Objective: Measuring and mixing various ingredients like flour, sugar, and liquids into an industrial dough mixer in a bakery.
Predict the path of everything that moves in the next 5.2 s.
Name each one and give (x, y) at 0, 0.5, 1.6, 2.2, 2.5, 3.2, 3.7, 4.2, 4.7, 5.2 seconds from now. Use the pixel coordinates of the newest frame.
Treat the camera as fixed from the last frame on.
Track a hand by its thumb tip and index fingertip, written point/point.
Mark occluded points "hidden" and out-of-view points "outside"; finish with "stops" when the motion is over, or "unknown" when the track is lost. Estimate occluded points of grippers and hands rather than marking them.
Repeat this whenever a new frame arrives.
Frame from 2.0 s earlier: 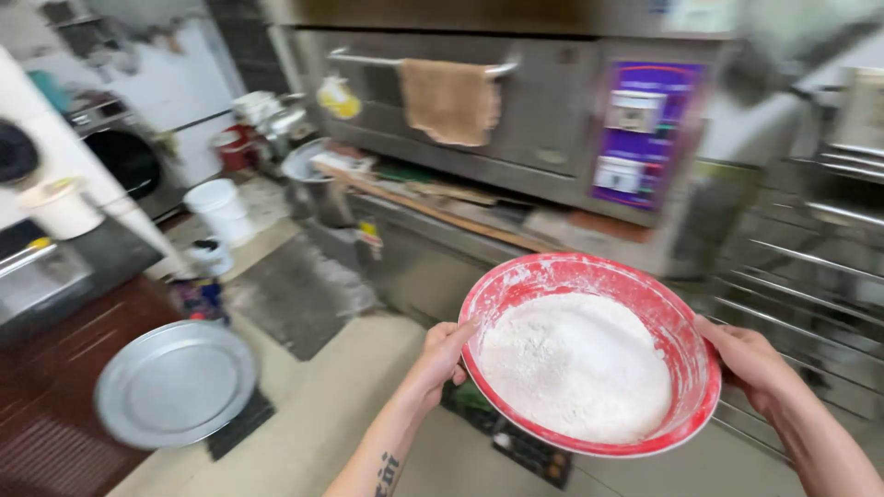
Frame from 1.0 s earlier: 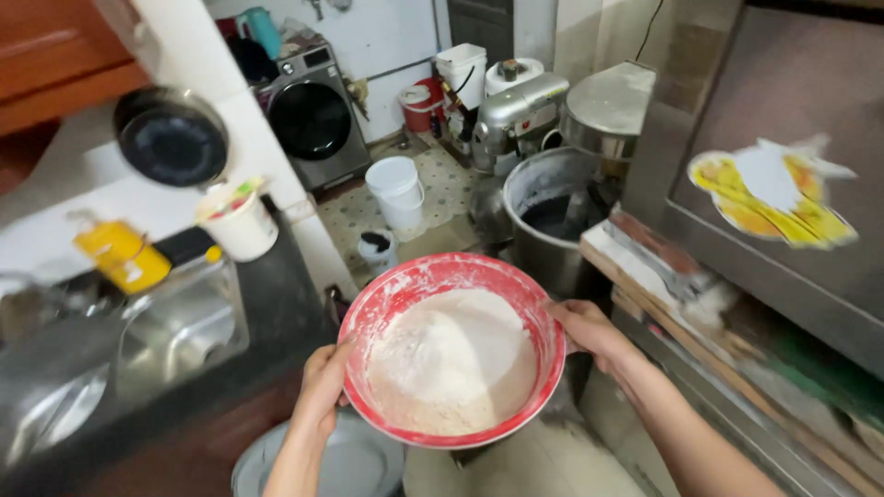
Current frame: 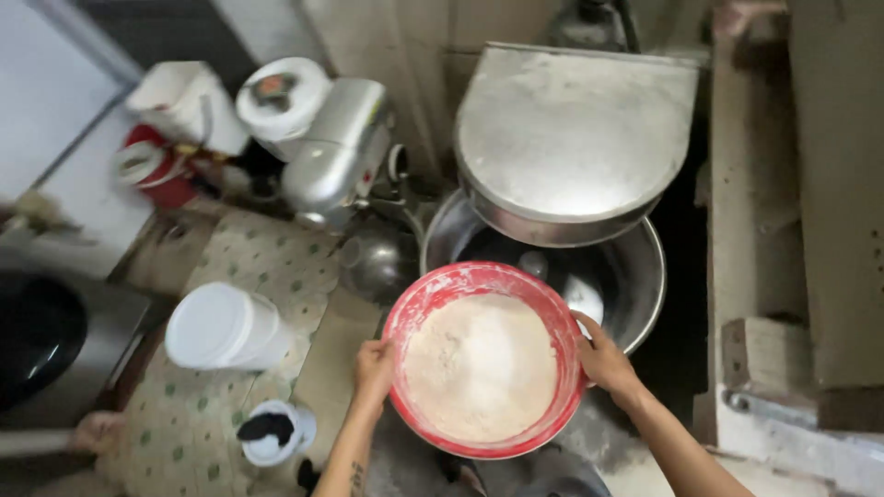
red plastic basin: (485, 359) (506, 342) (509, 360) (510, 339) (510, 327) (539, 470) outside outside outside hidden
left hand: (390, 350)/(389, 351) (443, 297)/(439, 295) (467, 275)/(457, 274) (461, 273)/(448, 274) (449, 276)/(439, 279) (483, 378)/(473, 361) outside outside outside outside
right hand: (581, 340)/(574, 318) (580, 366)/(580, 373) (599, 397)/(591, 394) (588, 340)/(595, 361) (594, 319)/(596, 347) outside outside unknown

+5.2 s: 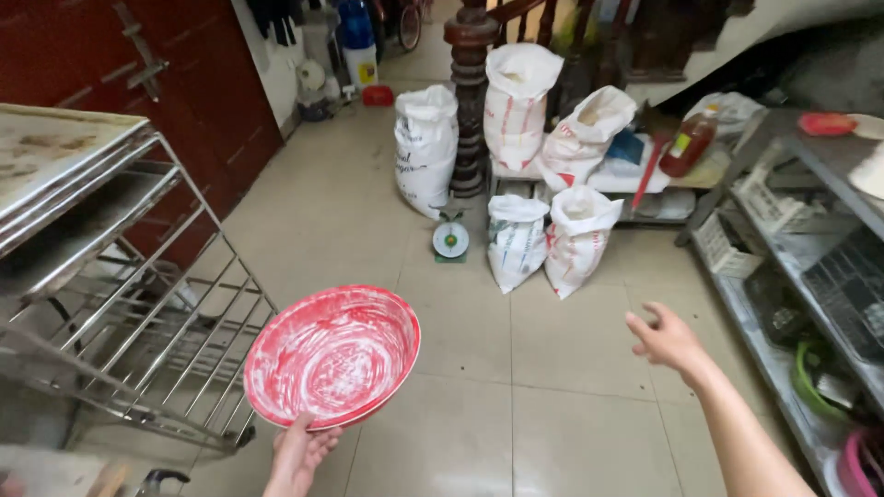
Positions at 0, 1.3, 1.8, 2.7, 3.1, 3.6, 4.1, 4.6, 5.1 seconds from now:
red plastic basin: (333, 356) (429, 210) (447, 200) (458, 180) (458, 180) hidden hidden hidden hidden
left hand: (307, 422)/(317, 423) (415, 226)/(418, 233) (436, 220)/(434, 224) (535, 144)/(537, 148) (637, 124)/(640, 125) (756, 124)/(753, 134) (878, 124)/(883, 123) outside outside
right hand: (630, 325)/(645, 313) (556, 143)/(560, 147) (546, 174)/(548, 178) (635, 124)/(628, 132) (779, 124)/(772, 131) outside outside outside outside

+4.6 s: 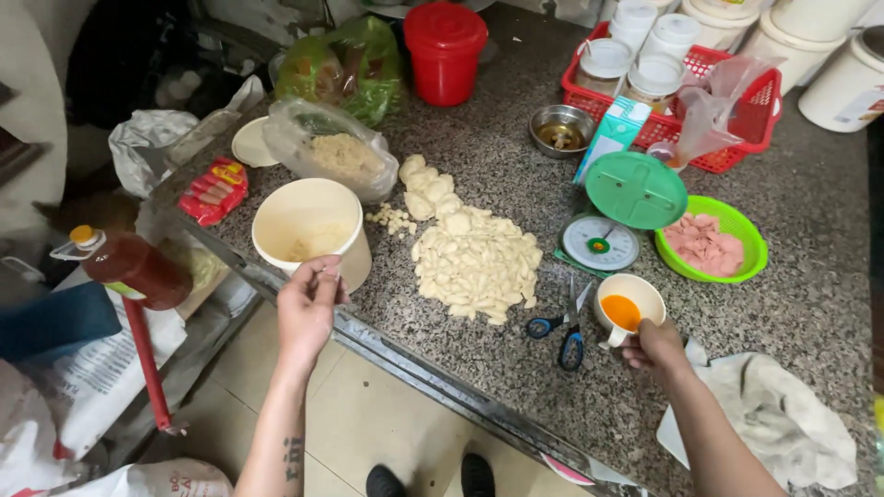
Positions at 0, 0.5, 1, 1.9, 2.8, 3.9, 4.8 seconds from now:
cream cup with handle: (630, 305) (557, 301) (536, 335) (638, 407) (637, 336) (639, 321) (639, 321)
blue and black scissors: (564, 329) (564, 329) (564, 329) (564, 329) (563, 341) (483, 375) (532, 356)
left hand: (332, 272)/(338, 259) (513, 291)/(508, 273) (500, 324)/(510, 318) (517, 382)/(513, 365) (544, 353)/(542, 335) (472, 391)/(471, 371) (473, 276)/(464, 248)
right hand: (641, 327)/(645, 328) (582, 298)/(578, 288) (572, 337)/(579, 340) (657, 423)/(658, 445) (650, 361)/(648, 373) (550, 278)/(537, 271) (470, 299)/(476, 246)

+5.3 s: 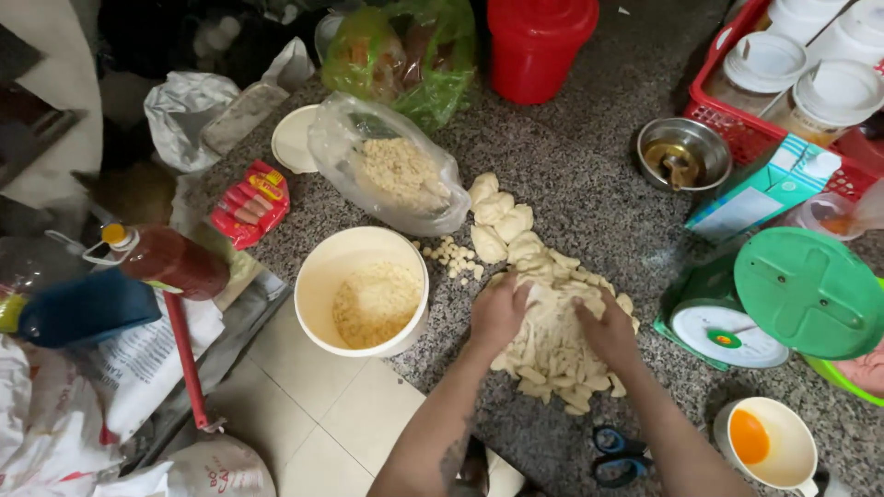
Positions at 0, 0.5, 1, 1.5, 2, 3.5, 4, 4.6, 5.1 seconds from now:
pile of cut dough pieces: (558, 329) (548, 330) (543, 330) (545, 335) (542, 340) (549, 333) (540, 329) (541, 329) (563, 341)
cluster of small dough bits: (452, 257) (458, 257) (465, 265) (470, 267) (453, 287) hidden hidden hidden hidden
left hand: (533, 288)/(519, 281) (462, 265)/(434, 241) (473, 277)/(457, 252) (493, 274)/(457, 235) (472, 294)/(464, 281) (543, 316)/(539, 297) (510, 271)/(512, 272) (515, 306)/(504, 288) (536, 287)/(528, 273)
right hand: (573, 302)/(597, 291) (558, 316)/(570, 290) (555, 311)/(565, 286) (558, 307)/(564, 283) (553, 315)/(562, 285) (573, 309)/(582, 289) (583, 365)/(590, 351) (565, 315)/(569, 295) (665, 352)/(670, 333)

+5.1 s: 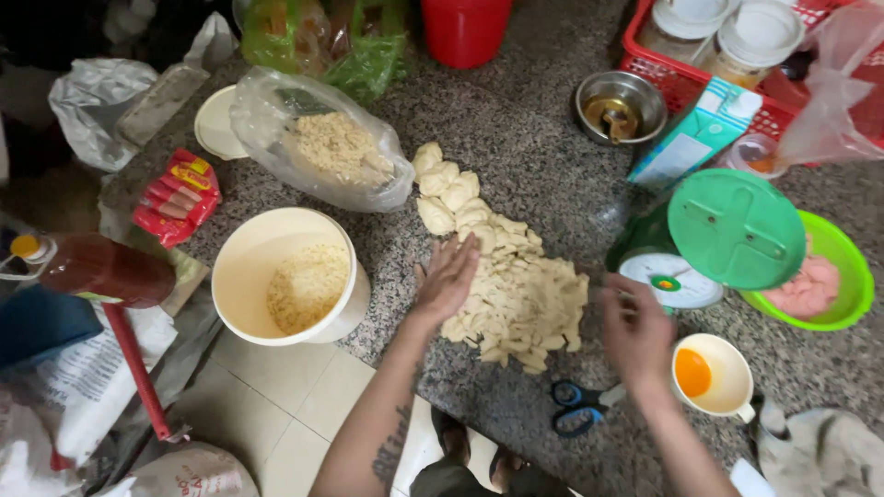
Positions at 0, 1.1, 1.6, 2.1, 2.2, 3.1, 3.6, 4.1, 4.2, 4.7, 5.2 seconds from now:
cream cup with handle: (710, 374) (556, 294) outside outside hidden hidden hidden hidden hidden hidden hidden
pile of cut dough pieces: (514, 298) (490, 259) hidden hidden hidden hidden hidden hidden hidden hidden hidden
left hand: (478, 246)/(472, 234) outside outside unknown
right hand: (607, 296)/(610, 277) (589, 312)/(582, 327) outside outside unknown

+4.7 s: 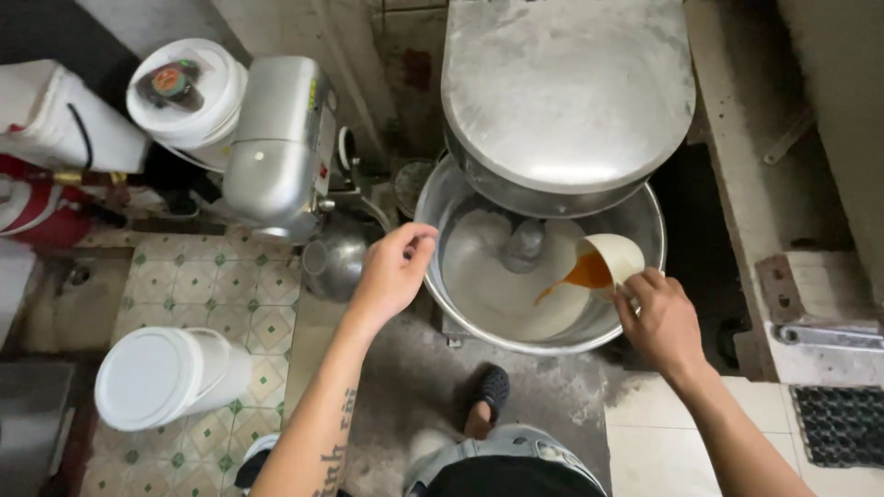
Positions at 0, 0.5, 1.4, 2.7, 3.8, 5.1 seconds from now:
cream cup with handle: (608, 262) (600, 241) (602, 211) (610, 197) (639, 188) (653, 239)
left hand: (434, 243)/(441, 234) (498, 177)/(522, 147) (502, 186)/(522, 154) stops
right hand: (617, 295)/(629, 295) (615, 284)/(617, 284) (600, 262)/(598, 264) (618, 254)/(620, 256) (643, 254)/(644, 258) (664, 266)/(672, 282)

